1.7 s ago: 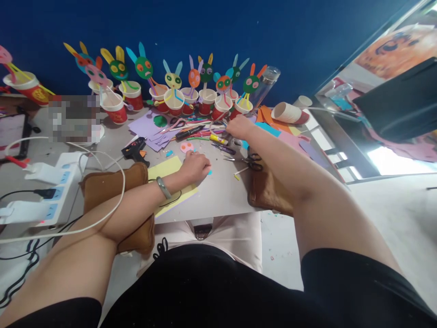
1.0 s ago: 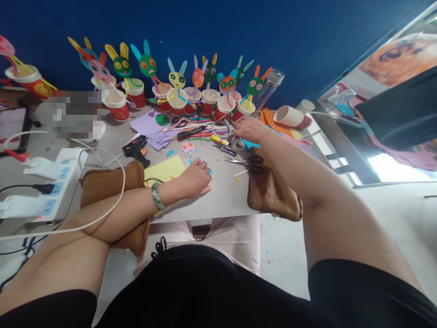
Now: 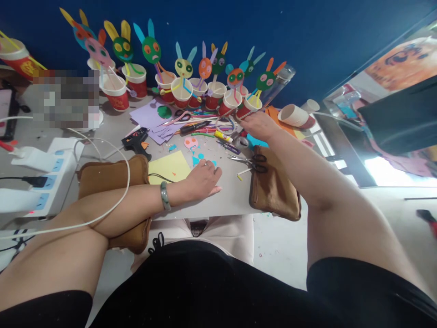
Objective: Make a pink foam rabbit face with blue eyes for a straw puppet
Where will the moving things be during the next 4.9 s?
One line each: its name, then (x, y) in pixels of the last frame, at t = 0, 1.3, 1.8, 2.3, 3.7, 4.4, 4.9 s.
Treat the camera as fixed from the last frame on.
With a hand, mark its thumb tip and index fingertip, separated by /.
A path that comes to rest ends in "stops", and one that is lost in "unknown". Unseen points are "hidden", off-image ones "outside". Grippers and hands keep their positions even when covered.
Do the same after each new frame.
black marker pen: (193, 128) (193, 128) (200, 122) (222, 113) (191, 138) stops
brown cushion: (273, 190) (273, 190) (273, 190) (273, 190) (273, 190) (283, 183) (283, 182)
right hand: (245, 126)/(242, 131) (209, 138)/(207, 124) (206, 126)/(207, 120) (224, 118)/(225, 112) (247, 161)/(246, 166) (268, 181)/(270, 163) (275, 154)/(282, 150)

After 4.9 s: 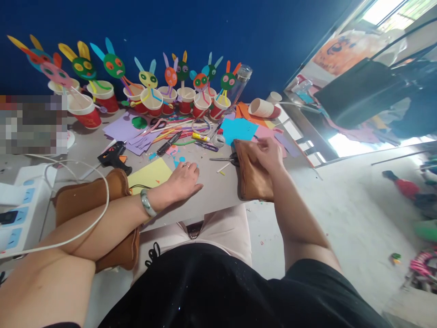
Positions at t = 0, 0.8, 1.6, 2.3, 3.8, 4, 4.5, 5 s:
white marker pen: hidden (237, 132) (239, 118) (217, 151) (227, 153) (229, 154) (228, 153) (233, 155)
blue foam sheet: (239, 130) (266, 133) (264, 137) stops
small brown pen cap: hidden hidden hidden (201, 162) (208, 165) stops
left hand: (201, 184)/(195, 175) (201, 185)/(195, 176) (200, 186)/(198, 173) (203, 162)/(202, 166) (213, 167)/(204, 178) (217, 163)/(207, 179) (213, 167)/(204, 178) (215, 167)/(206, 178)
right hand: (249, 146)/(255, 141) (278, 127)/(279, 116) (236, 125)/(238, 125) (212, 153)/(214, 153) (220, 152)/(218, 158) (223, 153)/(221, 159) (220, 152)/(219, 157) (224, 153)/(225, 158)

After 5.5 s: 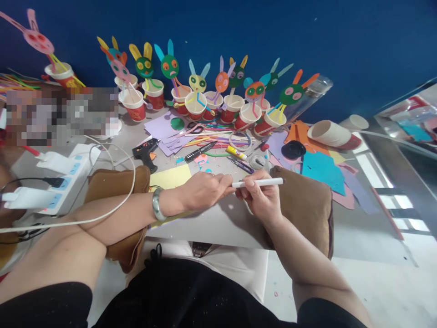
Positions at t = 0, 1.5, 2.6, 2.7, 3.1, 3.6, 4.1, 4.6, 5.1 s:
white marker pen: (257, 183) (233, 184) (238, 179) (242, 178) (244, 180) (239, 180) (241, 181) (241, 184) (234, 183)
left hand: (235, 191)/(222, 185) (208, 193)/(217, 193) (213, 199)/(215, 196) (212, 199)/(215, 196) (211, 198)/(216, 197) (213, 197)/(221, 195) stops
right hand: (248, 180)/(248, 185) (233, 188)/(218, 184) (232, 185)/(223, 181) (233, 183)/(226, 179) (237, 177)/(230, 173) (229, 176)/(229, 176) (230, 178)/(231, 178) (228, 181)/(231, 183) (224, 182)/(217, 173)

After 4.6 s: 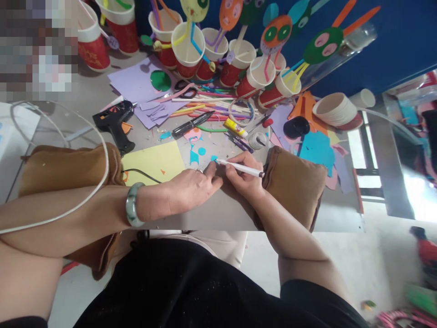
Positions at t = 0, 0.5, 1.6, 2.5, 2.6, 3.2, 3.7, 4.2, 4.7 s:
right hand: (226, 163)/(228, 165) (220, 164)/(212, 153) (230, 161)/(231, 161) (223, 163)/(223, 165) (223, 164)/(223, 165) (224, 164)/(223, 165) (225, 163)/(227, 165) stops

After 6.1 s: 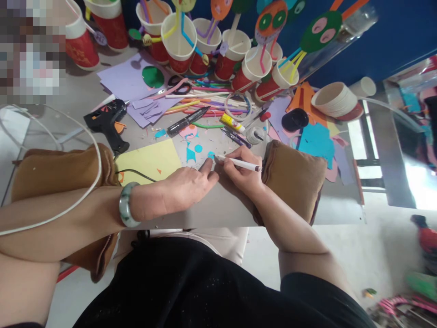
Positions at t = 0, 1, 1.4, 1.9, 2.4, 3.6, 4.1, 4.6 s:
left hand: (198, 180)/(211, 172) (200, 181)/(210, 173) (199, 180)/(209, 173) (204, 166)/(203, 165) (195, 149)/(202, 149) (196, 152)/(205, 152) (197, 151)/(206, 153) (200, 152)/(205, 154)

